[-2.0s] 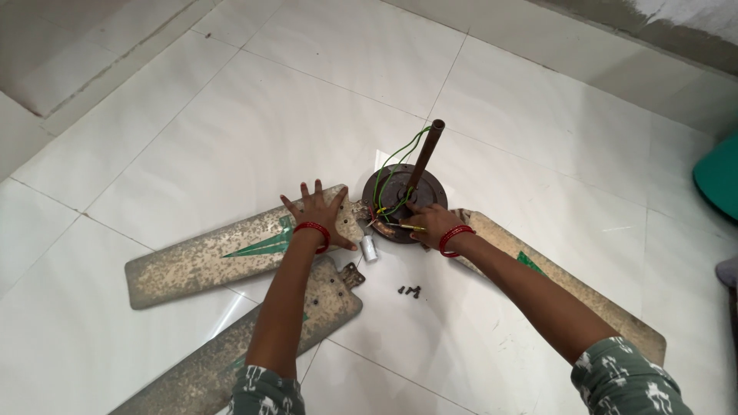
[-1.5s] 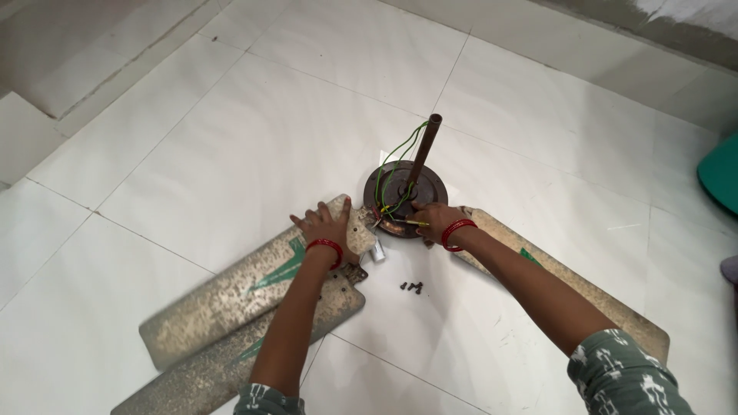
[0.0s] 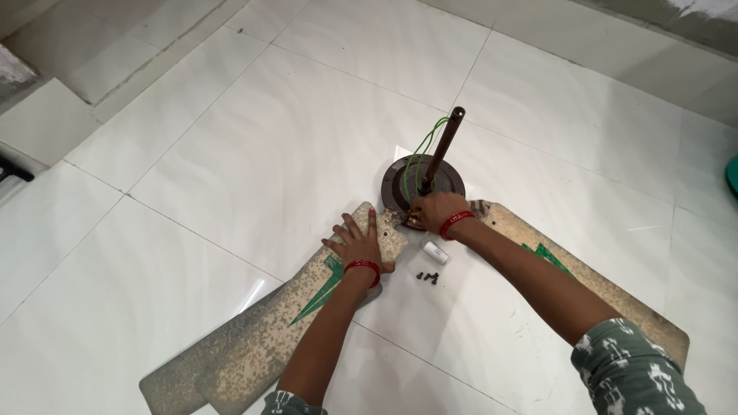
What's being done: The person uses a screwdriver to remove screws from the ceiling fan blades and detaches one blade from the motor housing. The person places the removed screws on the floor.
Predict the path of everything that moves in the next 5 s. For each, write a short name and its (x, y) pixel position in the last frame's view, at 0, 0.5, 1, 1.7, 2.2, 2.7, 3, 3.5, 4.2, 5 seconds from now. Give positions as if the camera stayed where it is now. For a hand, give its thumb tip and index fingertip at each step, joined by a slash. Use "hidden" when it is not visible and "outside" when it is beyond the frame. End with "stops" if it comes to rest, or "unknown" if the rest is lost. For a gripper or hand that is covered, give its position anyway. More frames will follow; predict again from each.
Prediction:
right hand: (419, 217)/(417, 212) (424, 215)/(421, 214) (408, 214)/(413, 213) (411, 217)/(418, 213) (398, 218)/(405, 214) (401, 220)/(409, 216) (409, 213)/(415, 208) (406, 215)/(413, 213) (407, 212)/(416, 209) (411, 211)/(419, 207)

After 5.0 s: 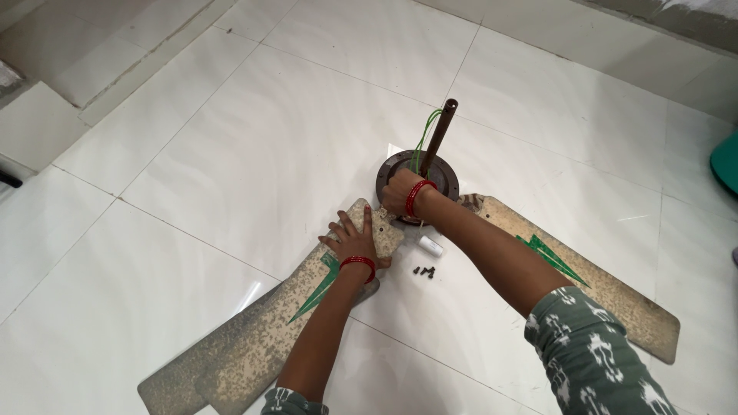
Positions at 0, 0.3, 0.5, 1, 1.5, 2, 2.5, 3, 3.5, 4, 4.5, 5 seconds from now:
right hand: (406, 206)/(413, 201) (400, 208)/(406, 203) (405, 208)/(413, 204) (405, 211)/(407, 206) (410, 210)/(414, 205) (403, 209)/(407, 205) (408, 207)/(410, 200) (406, 209)/(411, 204) (401, 206)/(405, 202) (407, 200)/(414, 196) (399, 207)/(395, 205) (403, 209)/(398, 205)

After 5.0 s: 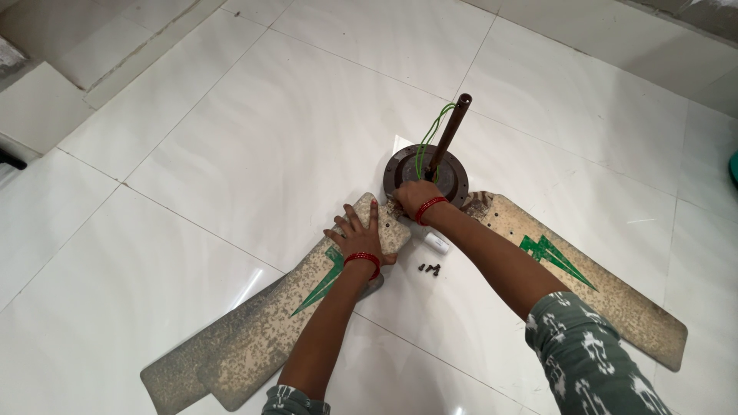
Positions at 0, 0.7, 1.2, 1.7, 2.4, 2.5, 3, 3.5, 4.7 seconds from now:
yellow-handled screwdriver: hidden hidden (413, 240) (410, 220) hidden hidden hidden hidden hidden
right hand: (409, 205)/(405, 201) (407, 203)/(404, 201) (427, 251)/(427, 251) (412, 230)/(420, 219) (416, 198)/(413, 192) (412, 197)/(412, 194) (389, 209)/(398, 202) (398, 195)/(406, 194) (397, 196)/(405, 195)

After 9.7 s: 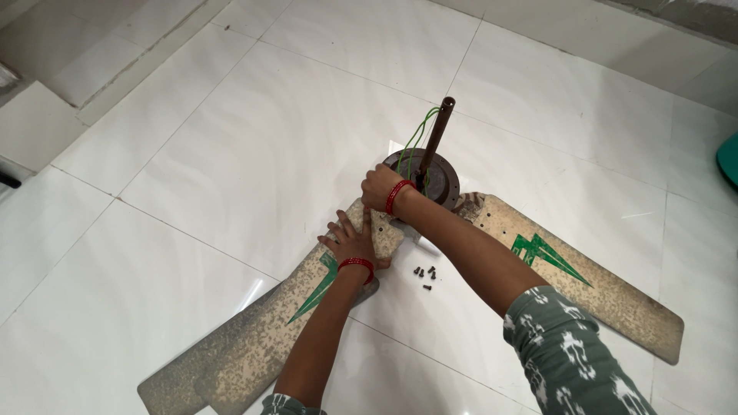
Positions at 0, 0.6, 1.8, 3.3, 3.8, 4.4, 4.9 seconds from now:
yellow-handled screwdriver: hidden hidden (377, 196) (376, 197) (376, 197) (375, 198) (387, 210)
right hand: (381, 204)/(388, 200) (382, 198)/(391, 192) (383, 190)/(385, 184) (386, 204)/(390, 200) (389, 208)/(388, 202) (387, 201)/(386, 199) (385, 221)/(390, 216)

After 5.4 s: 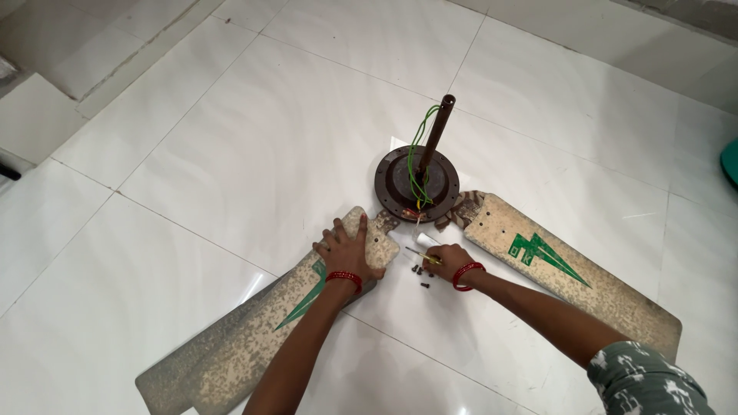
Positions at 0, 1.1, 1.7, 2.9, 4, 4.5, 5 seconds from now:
speckled fan blade with green logo: (291, 315) (271, 325) (266, 326) (277, 315) (278, 317) (272, 319) (267, 315)
yellow-handled screwdriver: (428, 257) (460, 262) (467, 256) stops
brown striped cloth: (461, 210) (461, 210) (464, 211) (461, 224) (440, 226) (409, 249) (409, 254)
left hand: (383, 277)/(362, 215) (376, 297)/(367, 248) (405, 294)/(401, 251) (448, 232)/(441, 222) (405, 276)/(392, 232) (382, 296)/(375, 233) (377, 292)/(375, 232)
right hand: (426, 266)/(428, 266) (448, 267)/(454, 260) (441, 245)/(441, 224) (462, 227)/(466, 222) (444, 234)/(443, 219) (405, 254)/(408, 241) (417, 255)/(411, 244)

